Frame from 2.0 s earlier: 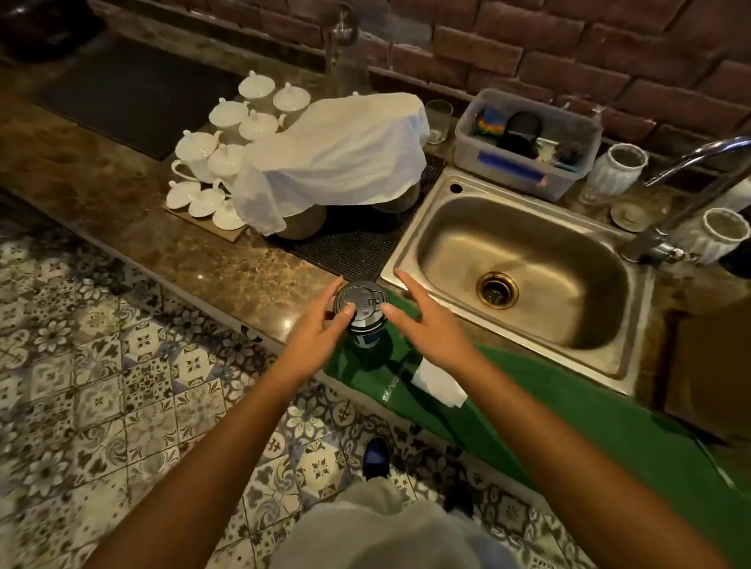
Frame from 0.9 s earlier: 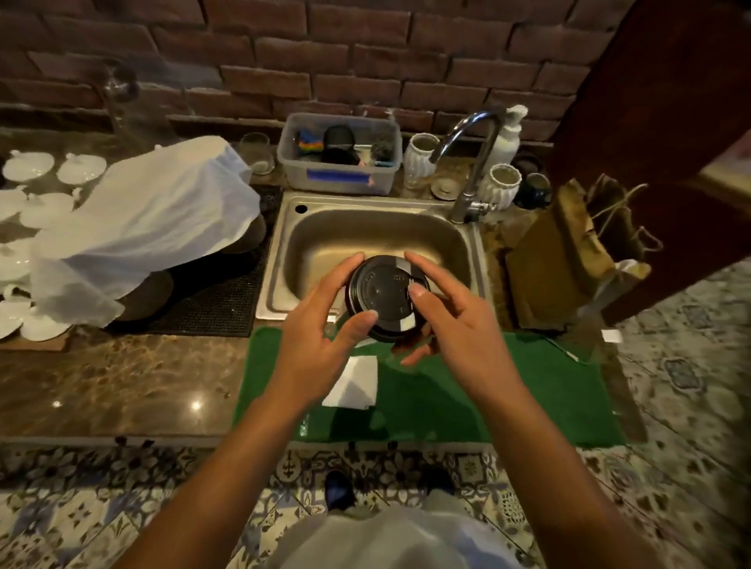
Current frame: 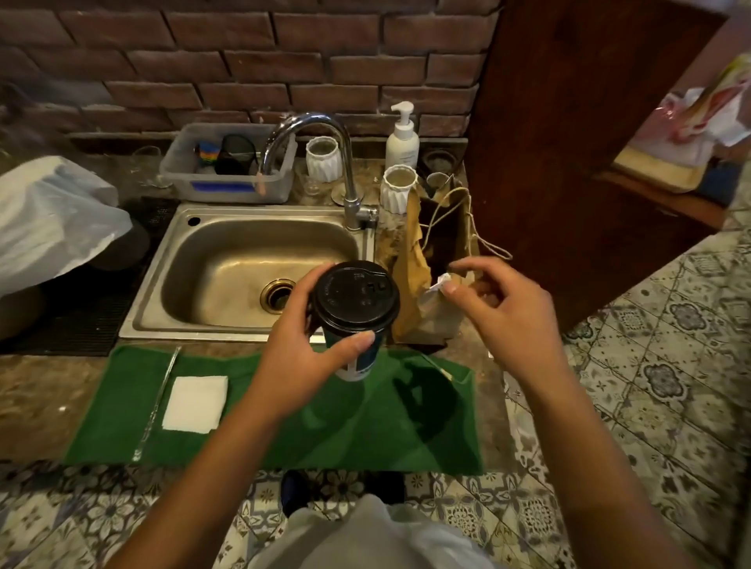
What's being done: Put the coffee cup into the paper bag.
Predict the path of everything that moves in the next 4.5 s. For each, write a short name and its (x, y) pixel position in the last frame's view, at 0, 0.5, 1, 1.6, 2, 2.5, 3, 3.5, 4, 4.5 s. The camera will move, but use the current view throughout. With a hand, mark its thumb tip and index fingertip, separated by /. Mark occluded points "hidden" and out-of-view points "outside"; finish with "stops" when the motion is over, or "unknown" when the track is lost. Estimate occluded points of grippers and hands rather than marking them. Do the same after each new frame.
blue coffee cup with black lid: (354, 319) (357, 316) (332, 329) (386, 221) (429, 191) (522, 211) (507, 250) (466, 277) (422, 306) (404, 316)
brown paper bag: (432, 270) (435, 270) (426, 318) (421, 344) (421, 344) (424, 340) (421, 340) (414, 341) (404, 342) (396, 342)
left hand: (373, 339)/(340, 266) (375, 325)/(338, 262) (343, 336)/(314, 279) (398, 244)/(362, 150) (450, 177)/(409, 113) (435, 319)/(395, 239) (389, 302)/(367, 248) (376, 310)/(354, 258) (359, 321)/(338, 269) (353, 330)/(326, 286)
right hand: (451, 283)/(453, 260) (447, 285)/(446, 277) (439, 365)/(430, 360) (430, 211)/(463, 109) (447, 160)/(466, 82) (591, 174)/(596, 141) (553, 238)/(570, 204) (468, 284)/(513, 221) (410, 338)/(425, 263) (402, 341)/(410, 283)

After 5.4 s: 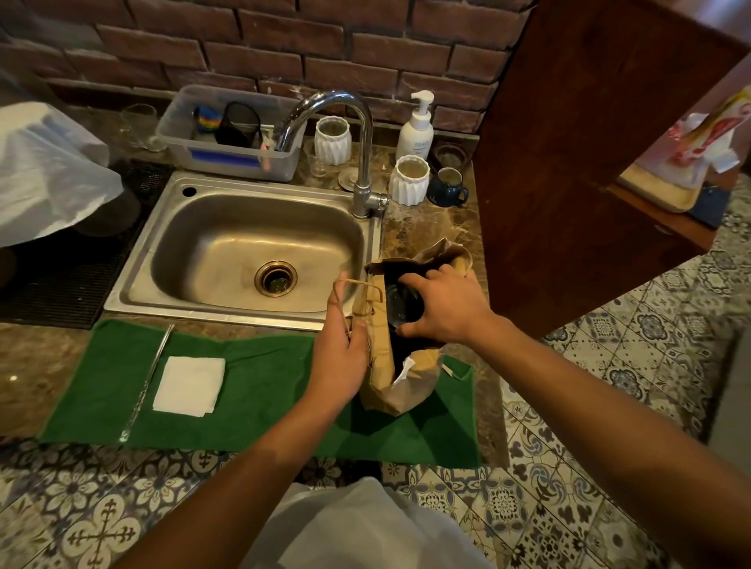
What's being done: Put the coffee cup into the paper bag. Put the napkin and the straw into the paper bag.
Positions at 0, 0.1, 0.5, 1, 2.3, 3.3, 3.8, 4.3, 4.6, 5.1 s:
blue coffee cup with black lid: (405, 305) (404, 303) (413, 297) (426, 297) stops
brown paper bag: (408, 334) (406, 333) (412, 328) (427, 309) (414, 304) (414, 304) (414, 304) (414, 304) (414, 304) (423, 314)
white paper napkin: (189, 385) (189, 385) (189, 385) (189, 385) (189, 385) (176, 384) (179, 336) (360, 263) (453, 278) (477, 287)
plastic-wrapped straw: (147, 382) (147, 382) (147, 382) (147, 382) (147, 382) (106, 367) (92, 305) (291, 224) (374, 203) (415, 202)
left hand: (362, 317)/(342, 269) (362, 317)/(342, 267) (370, 305)/(352, 257) (384, 286)/(367, 240) (168, 347)/(137, 311) (130, 404)/(124, 366) (142, 334)/(142, 298) (299, 262)/(312, 227) (370, 230)/(399, 221) (435, 261)/(423, 212)
right hand: (394, 328)/(402, 273) (398, 324)/(407, 270) (399, 312)/(411, 263) (469, 288)/(488, 258) (229, 337)/(234, 296) (206, 368)/(210, 365) (216, 329)/(206, 300) (422, 265)/(410, 246) (502, 272)/(492, 258) (507, 269)/(494, 259)

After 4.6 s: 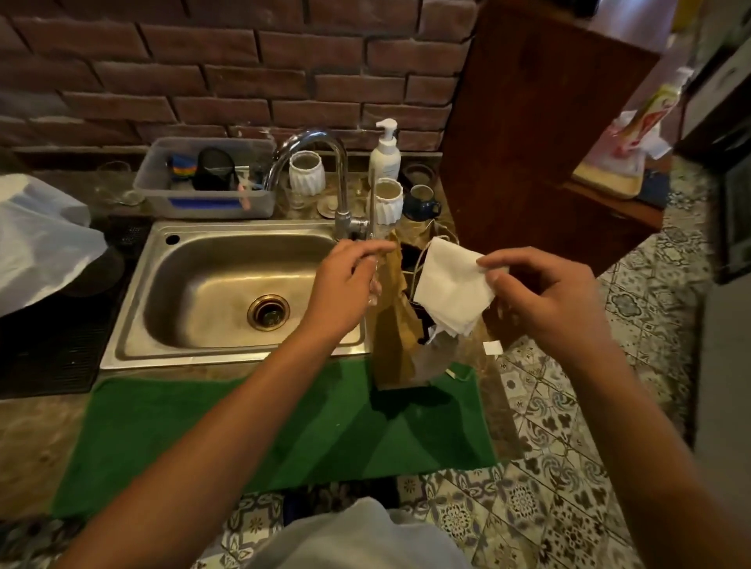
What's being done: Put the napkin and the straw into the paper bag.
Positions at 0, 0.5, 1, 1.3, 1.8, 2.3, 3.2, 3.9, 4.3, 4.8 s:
white paper napkin: (453, 285) (474, 290) (437, 266) (433, 278) stops
plastic-wrapped straw: (372, 229) (399, 223) (360, 230) (367, 233) (370, 227) (383, 212) (451, 269) (447, 272) (441, 283) hidden
left hand: (366, 253)/(391, 241) (426, 273)/(409, 229) (381, 275)/(373, 239) (382, 277)/(376, 239) (386, 275)/(382, 237) (389, 275)/(391, 235) (399, 281)/(371, 229) (395, 281)/(366, 232) (390, 282)/(375, 238) (398, 282)/(379, 239)
right hand: (493, 273)/(481, 262) (495, 270)/(482, 263) (456, 248)/(444, 242) (455, 270)/(440, 256) (437, 274)/(441, 266) (385, 172)/(393, 188) (458, 253)/(456, 250) (423, 300)/(427, 284) (456, 284)/(465, 293) (451, 277)/(456, 284)

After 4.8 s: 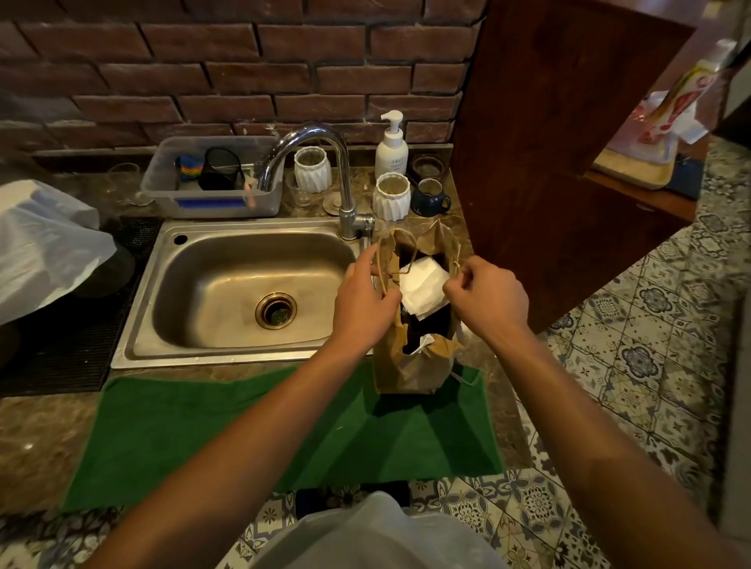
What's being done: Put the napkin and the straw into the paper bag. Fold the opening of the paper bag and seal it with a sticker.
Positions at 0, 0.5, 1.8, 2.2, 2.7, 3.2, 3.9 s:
brown paper bag: (418, 317) (423, 325) (414, 336) (407, 337) (381, 347) (383, 363) (393, 366)
left hand: (396, 286)/(376, 240) (411, 287)/(394, 269) (420, 291)/(422, 303) (409, 297)/(405, 296) (384, 310)/(395, 295) (380, 323)/(375, 306) (344, 315)/(354, 295)
right hand: (452, 280)/(457, 288) (440, 290)/(454, 275) (423, 315)/(415, 316) (418, 321)/(410, 322) (423, 294)/(427, 261) (418, 310)/(419, 300) (437, 329)/(430, 298)

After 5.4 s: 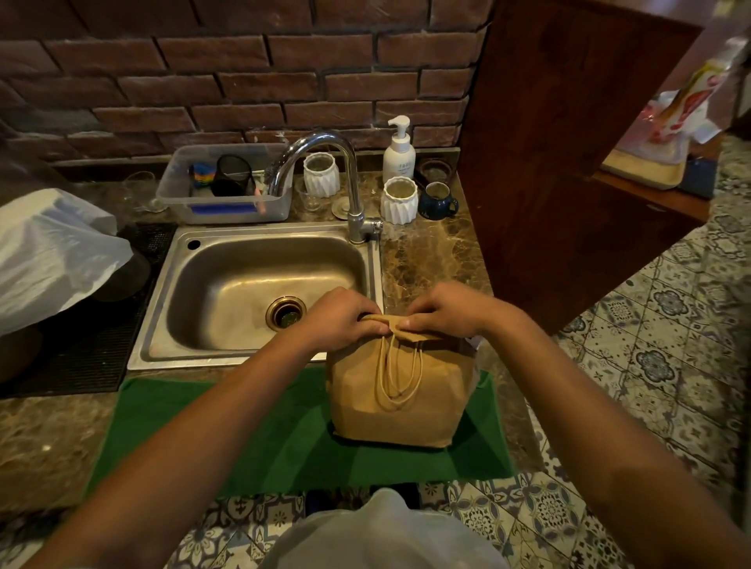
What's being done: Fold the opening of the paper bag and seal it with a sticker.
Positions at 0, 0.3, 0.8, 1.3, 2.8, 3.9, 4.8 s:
left hand: (390, 327)/(383, 327) (383, 333)/(378, 337) (394, 323)/(391, 322) (395, 323)/(392, 324) (365, 330)/(360, 343) (357, 326)/(347, 340) (356, 330)/(343, 347)
right hand: (399, 322)/(397, 324) (390, 327)/(396, 328) (414, 330)/(413, 328) (435, 333)/(436, 333) (412, 333)/(416, 331) (533, 334)/(535, 346) (514, 345)/(518, 361)

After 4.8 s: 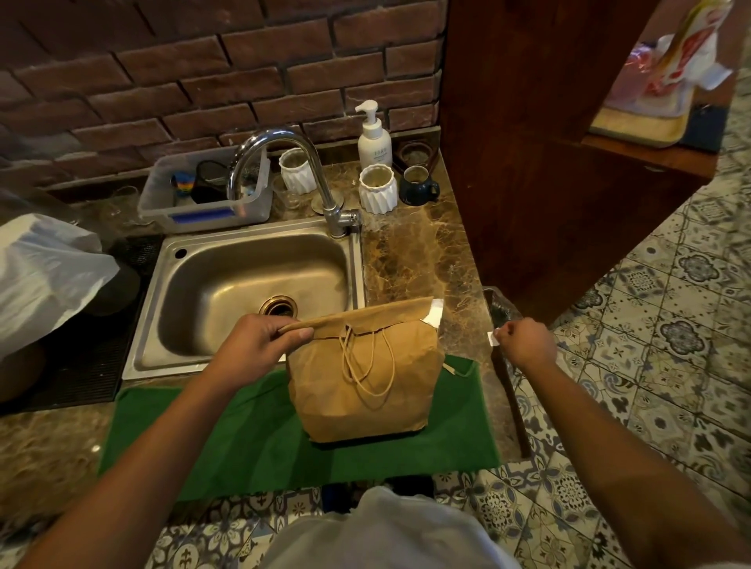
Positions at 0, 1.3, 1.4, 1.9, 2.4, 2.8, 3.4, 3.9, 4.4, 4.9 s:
brown paper bag: (365, 372) (350, 371) (349, 374) (347, 379) (345, 381) (344, 381) (346, 380) (350, 380) stops
small white sticker: (493, 338) (356, 330) (357, 332) (346, 343) (341, 341) (342, 340) (342, 337) (347, 337) (349, 343) (356, 336)
left hand: (311, 331)/(304, 348) (309, 317)/(296, 336) (307, 321)/(297, 339) (341, 320)/(339, 326) (335, 330)/(342, 329) (349, 343)/(344, 327) (344, 340)/(337, 339) (347, 341)/(336, 338) (353, 331)/(345, 333) (355, 325)/(347, 331)
right hand: (500, 330)/(503, 347) (355, 325)/(359, 320) (356, 325)/(361, 324) (347, 339)/(348, 334) (337, 339)/(342, 328) (334, 342)/(343, 328) (349, 336)/(329, 306) (350, 332)/(364, 319) (342, 337)/(363, 326) (353, 348)/(369, 327)

